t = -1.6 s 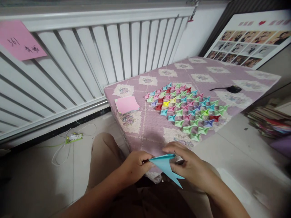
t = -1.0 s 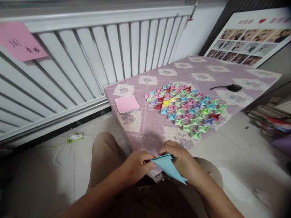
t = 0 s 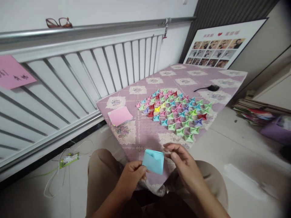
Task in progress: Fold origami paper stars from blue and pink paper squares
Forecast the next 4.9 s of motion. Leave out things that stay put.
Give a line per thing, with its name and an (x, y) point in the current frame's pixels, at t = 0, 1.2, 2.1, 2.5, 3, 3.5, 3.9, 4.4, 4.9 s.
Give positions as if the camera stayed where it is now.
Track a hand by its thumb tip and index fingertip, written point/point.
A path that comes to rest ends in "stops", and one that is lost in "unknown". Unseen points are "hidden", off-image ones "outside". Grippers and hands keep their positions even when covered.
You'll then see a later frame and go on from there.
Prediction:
light blue origami paper: (153, 161) (155, 155) (153, 156) (153, 158) (154, 159) (154, 162) (153, 163) (151, 162) (148, 154)
left hand: (146, 167)/(149, 172) (151, 162)/(151, 166) (152, 164)/(151, 168) (153, 166)/(153, 167) (152, 166)/(152, 170) (149, 162)/(149, 163) (147, 159)/(147, 160) (142, 155)/(143, 158) (141, 151)/(141, 150)
right hand: (171, 151)/(168, 148) (156, 159)/(157, 165) (154, 163)/(154, 164) (153, 160)/(154, 164) (155, 156)/(157, 153) (154, 157)/(154, 159) (153, 157)/(153, 159) (150, 156)/(151, 158) (149, 151)/(149, 147)

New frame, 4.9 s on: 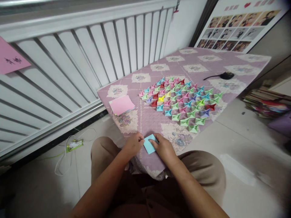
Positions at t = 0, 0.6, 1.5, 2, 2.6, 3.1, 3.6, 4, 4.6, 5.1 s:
left hand: (143, 140)/(143, 140) (147, 143)/(146, 144) (149, 149)/(151, 143) (150, 150)/(152, 142) (150, 151)/(152, 142) (150, 151)/(151, 141) (150, 150)/(152, 141) (146, 149)/(147, 139) (150, 157)/(147, 142) (152, 165)/(153, 148)
right hand: (151, 140)/(151, 136) (151, 140)/(152, 133) (163, 148)/(161, 146) (161, 146)/(161, 145) (160, 145)/(161, 145) (158, 152)/(155, 146) (155, 155)/(152, 148) (153, 161)/(149, 149) (152, 161)/(149, 149) (157, 159)/(154, 147)

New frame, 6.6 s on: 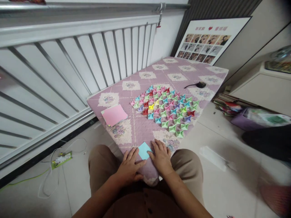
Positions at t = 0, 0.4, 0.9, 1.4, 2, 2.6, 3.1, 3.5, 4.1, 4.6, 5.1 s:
right hand: (150, 150)/(152, 141) (146, 154)/(151, 142) (155, 146)/(156, 138) (148, 153)/(151, 142) (147, 153)/(150, 143) (149, 152)/(147, 143) (148, 152)/(147, 143) (148, 152)/(146, 144) (148, 152)/(146, 144) (149, 150)/(149, 151) (147, 149)/(147, 149)

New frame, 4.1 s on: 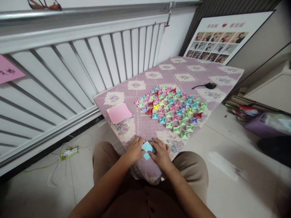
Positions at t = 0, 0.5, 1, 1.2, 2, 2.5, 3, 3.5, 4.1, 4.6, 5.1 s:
left hand: (144, 151)/(145, 144) (143, 150)/(143, 147) (142, 149)/(143, 149) (141, 149)/(142, 149) (141, 151)/(143, 150) (142, 152)/(144, 151) (142, 154)/(146, 151) (143, 154)/(145, 151) (135, 153)/(139, 149) (147, 163)/(148, 152) (148, 165)/(150, 156)
right hand: (151, 151)/(149, 144) (151, 149)/(151, 150) (150, 148)/(150, 149) (151, 149)/(151, 151) (152, 153)/(150, 155) (152, 154)/(149, 155) (152, 155)/(149, 153) (153, 157)/(148, 152) (152, 159)/(146, 153) (151, 159)/(146, 153) (157, 153)/(156, 150)

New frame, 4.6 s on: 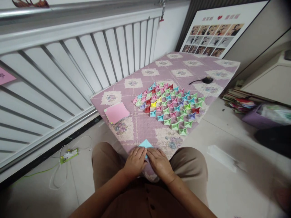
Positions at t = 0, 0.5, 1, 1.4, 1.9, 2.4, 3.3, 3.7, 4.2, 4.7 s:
left hand: (147, 161)/(147, 150) (147, 163)/(150, 154) (147, 164)/(149, 154) (147, 163)/(149, 154) (147, 163)/(149, 154) (145, 162)/(147, 153) (144, 162)/(148, 154) (144, 162)/(148, 154) (146, 165)/(148, 155) (146, 167)/(148, 155)
right hand: (150, 157)/(145, 151) (156, 150)/(155, 147) (151, 146)/(151, 145) (151, 145)/(150, 146) (150, 146)/(151, 148) (151, 151)/(151, 152) (152, 153)/(149, 150) (154, 153)/(151, 149) (147, 145)/(152, 135) (159, 146)/(162, 137)

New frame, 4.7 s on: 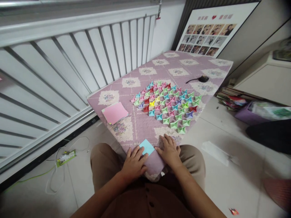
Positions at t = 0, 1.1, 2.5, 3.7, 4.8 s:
left hand: (146, 167)/(148, 155) (143, 149)/(141, 144) (141, 148)/(142, 149) (140, 154)/(140, 154) (140, 150)/(137, 152)
right hand: (159, 145)/(161, 136) (150, 148)/(152, 145) (150, 148)/(149, 146) (150, 153)/(150, 153) (149, 148)/(153, 151)

